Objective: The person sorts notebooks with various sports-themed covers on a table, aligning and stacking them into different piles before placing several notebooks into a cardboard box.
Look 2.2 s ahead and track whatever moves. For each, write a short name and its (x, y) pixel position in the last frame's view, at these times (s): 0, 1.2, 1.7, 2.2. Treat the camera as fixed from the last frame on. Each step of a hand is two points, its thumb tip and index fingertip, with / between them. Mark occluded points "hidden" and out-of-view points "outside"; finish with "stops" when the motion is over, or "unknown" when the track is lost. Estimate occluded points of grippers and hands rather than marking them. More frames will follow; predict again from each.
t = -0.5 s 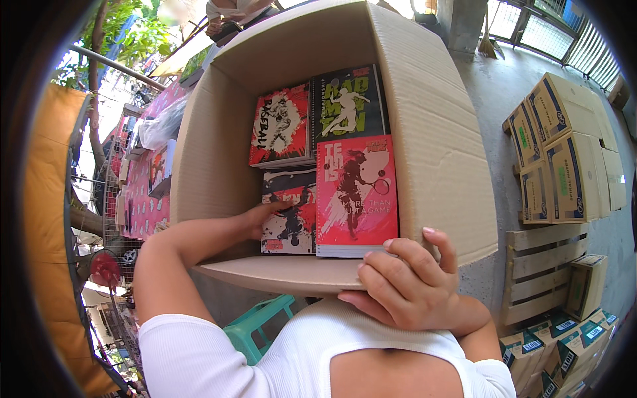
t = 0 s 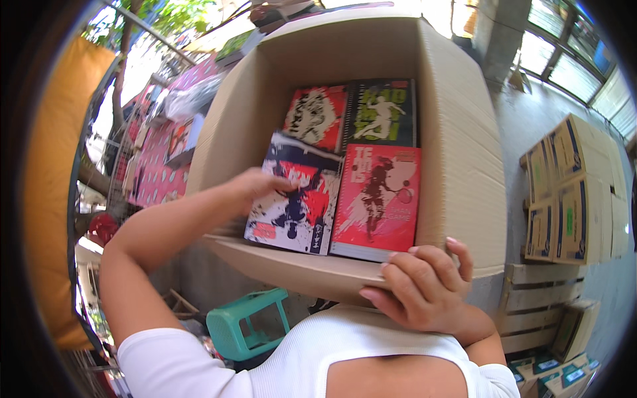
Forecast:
stack of notebooks with red, white and navy sports cover: (295, 196) (170, 143) (170, 150) (147, 167)
left hand: (295, 183)/(296, 183) (163, 132)/(175, 140) (156, 142)/(168, 151) (182, 240)/(179, 245)
right hand: (373, 287)/(396, 272) (411, 274)/(435, 259) (400, 273)/(423, 250) (198, 273)/(201, 260)

